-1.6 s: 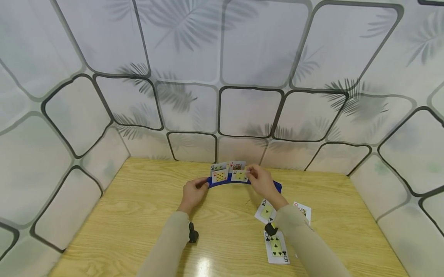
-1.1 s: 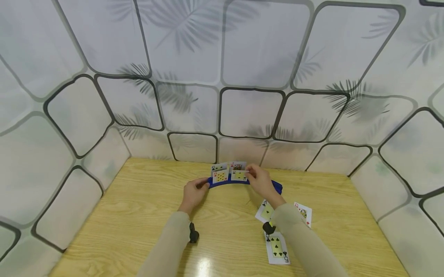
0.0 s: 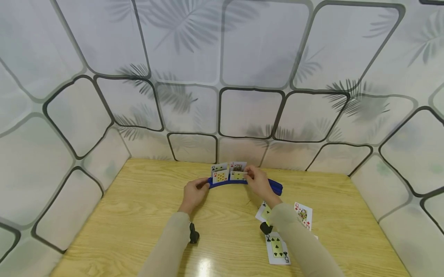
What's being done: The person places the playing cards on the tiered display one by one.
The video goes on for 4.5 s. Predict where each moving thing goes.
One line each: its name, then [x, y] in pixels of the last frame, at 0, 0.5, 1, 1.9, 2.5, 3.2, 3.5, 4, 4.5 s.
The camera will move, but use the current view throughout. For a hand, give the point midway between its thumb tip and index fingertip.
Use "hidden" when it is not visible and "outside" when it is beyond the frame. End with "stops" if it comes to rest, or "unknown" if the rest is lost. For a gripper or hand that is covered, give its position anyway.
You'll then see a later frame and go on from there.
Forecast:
right hand: [243, 174] [244, 174] [248, 175] [268, 199] [273, 214] stops

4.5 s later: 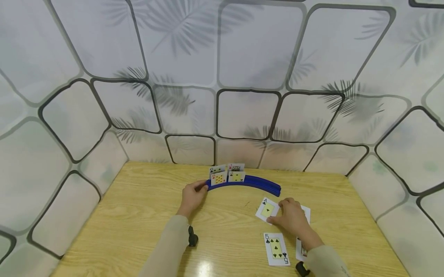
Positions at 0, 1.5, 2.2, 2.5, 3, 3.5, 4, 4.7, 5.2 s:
ace of clubs card: [268, 210] [264, 203] [265, 191] [263, 187] [261, 178] [260, 173] [259, 172] stops
right hand: [272, 212] [272, 197] [272, 185] [270, 181] [268, 175] [267, 170] [264, 169] stops

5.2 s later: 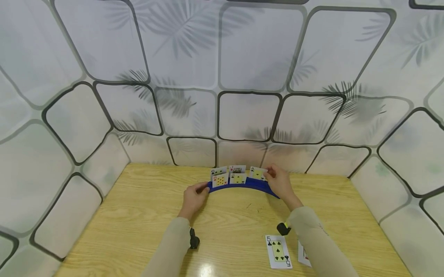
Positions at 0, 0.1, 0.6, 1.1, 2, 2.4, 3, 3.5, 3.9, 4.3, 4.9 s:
five of clubs card: [278, 252] [278, 252] [278, 252] [278, 252] [278, 252] [278, 252] [278, 251] [278, 248] [279, 241] [276, 228] [270, 212]
right hand: [264, 172] [264, 172] [265, 172] [272, 188] [280, 233] [279, 246] [279, 246] [278, 243] [281, 234] [283, 222] [275, 208]

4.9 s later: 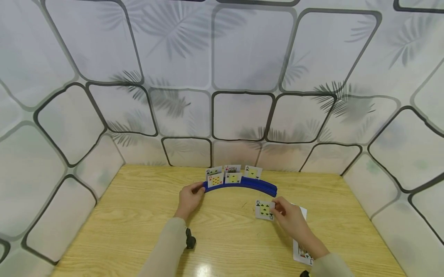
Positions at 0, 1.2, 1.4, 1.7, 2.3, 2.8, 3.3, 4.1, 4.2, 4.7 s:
five of clubs card: [265, 210] [256, 185] [255, 183] [254, 181] stops
right hand: [270, 206] [260, 184] [260, 182] [259, 180] [256, 178] [256, 180] [256, 180] [258, 181] [260, 182] [272, 188]

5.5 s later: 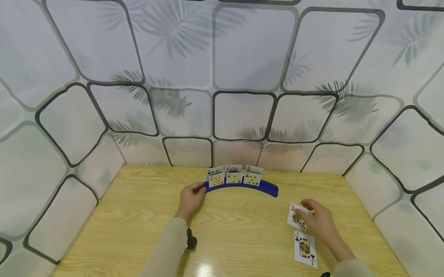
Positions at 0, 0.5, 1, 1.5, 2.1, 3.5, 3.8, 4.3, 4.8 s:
queen of diamonds card: [298, 217] [298, 217] [297, 216] [296, 216] [296, 216] [293, 207] [289, 200] [284, 188] [279, 181]
right hand: [297, 206] [301, 211] [301, 215] [300, 215] [300, 215] [301, 201] [297, 196] [291, 185] [287, 179]

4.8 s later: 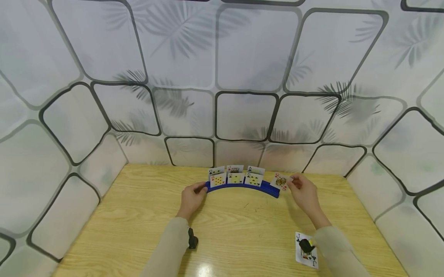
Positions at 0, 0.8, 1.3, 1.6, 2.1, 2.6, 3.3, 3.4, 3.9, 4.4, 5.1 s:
right hand: [288, 180] [284, 176] [282, 177] [281, 178] [281, 178] [281, 179] [294, 197] [296, 201] [302, 221] [304, 235] [304, 239]

